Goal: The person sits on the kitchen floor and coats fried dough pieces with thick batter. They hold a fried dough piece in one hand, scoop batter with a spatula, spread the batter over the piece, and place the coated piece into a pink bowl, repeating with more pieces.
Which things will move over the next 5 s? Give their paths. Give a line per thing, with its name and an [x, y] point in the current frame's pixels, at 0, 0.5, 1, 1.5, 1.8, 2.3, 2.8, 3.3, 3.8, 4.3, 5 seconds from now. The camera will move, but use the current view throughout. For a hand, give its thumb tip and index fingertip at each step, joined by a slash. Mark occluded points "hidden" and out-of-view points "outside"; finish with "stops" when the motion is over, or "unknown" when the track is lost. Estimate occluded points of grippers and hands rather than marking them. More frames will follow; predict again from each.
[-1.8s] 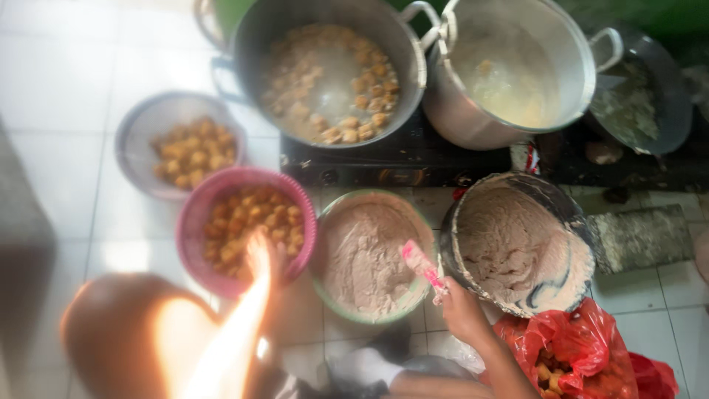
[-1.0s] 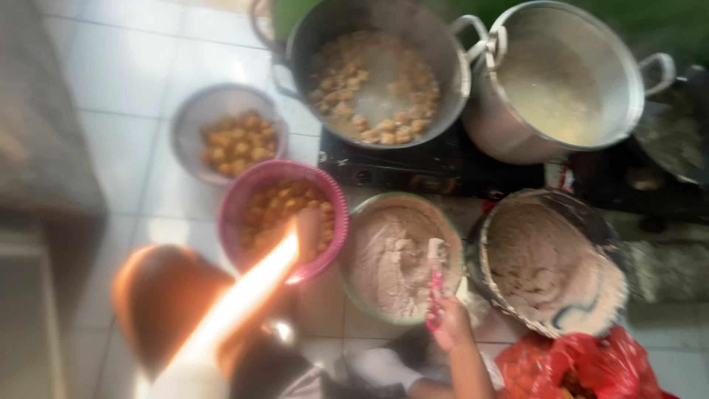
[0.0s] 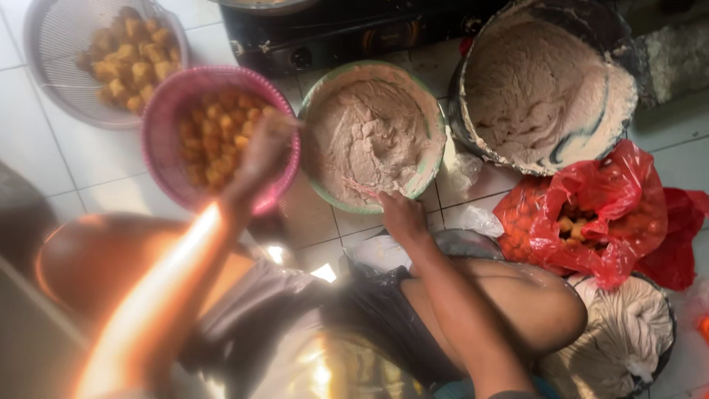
pink spatula: [368, 191] [351, 193] [403, 154] [410, 151] [408, 149] [421, 141] [446, 136] [431, 147] [404, 154] [418, 162] [402, 164]
golden fried dough piece: hidden [283, 163] [373, 193] [356, 130] [384, 140] [356, 95] outside hidden hidden hidden hidden
golden fried dough piece: hidden hidden hidden hidden hidden hidden hidden hidden hidden [394, 189] [362, 149]
left hand: [302, 139]/[308, 136] [290, 165]/[284, 159] [383, 199]/[380, 187] [358, 142]/[357, 139] [361, 142]/[369, 132] [357, 112]/[350, 93] outside [258, 157]/[238, 147] [246, 126]/[246, 126] [381, 188]/[385, 198] [369, 150]/[367, 156]
right hand: [385, 201]/[377, 193] [359, 202]/[354, 204] [395, 192]/[396, 187] [424, 175]/[406, 181] [425, 181]/[422, 166] [443, 175]/[442, 161] [450, 158]/[429, 155] [425, 169]/[422, 161] [391, 182]/[390, 178] [388, 201]/[396, 190] [410, 190]/[394, 198]

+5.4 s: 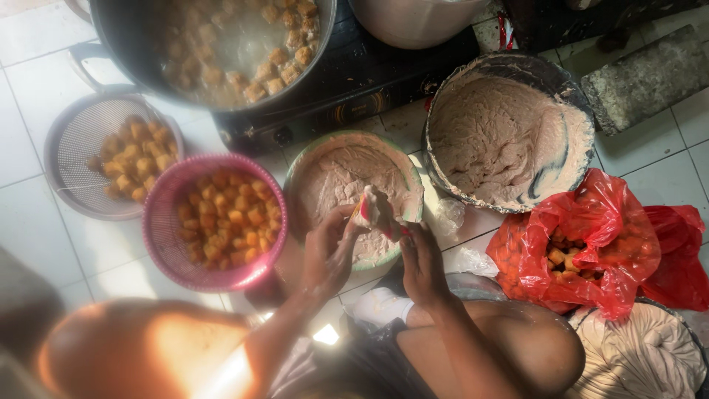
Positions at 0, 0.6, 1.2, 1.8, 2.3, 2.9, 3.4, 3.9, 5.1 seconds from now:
pink spatula: [384, 218] [393, 215] [427, 181] [421, 196] [404, 195] [400, 201] [405, 198] [413, 207] [390, 232]
golden fried dough piece: [361, 212] [343, 202] outside hidden hidden hidden hidden hidden hidden
golden fried dough piece: hidden hidden hidden hidden hidden [381, 230] [383, 235] [388, 247] [335, 229]
left hand: [357, 224]/[362, 209] [351, 216]/[348, 193] [371, 38]/[374, 31] [239, 207]/[238, 205] [233, 218]/[233, 221] [371, 225]/[377, 225] [374, 237]/[375, 231] [377, 242]/[385, 240] [346, 239]/[338, 218]
right hand: [406, 238]/[401, 228] [412, 235]/[415, 223] [434, 213]/[419, 211] [417, 217]/[411, 207] [403, 221]/[398, 213] [376, 238]/[382, 223] [392, 228]/[388, 229] [398, 240]/[395, 242] [410, 249]/[417, 237]

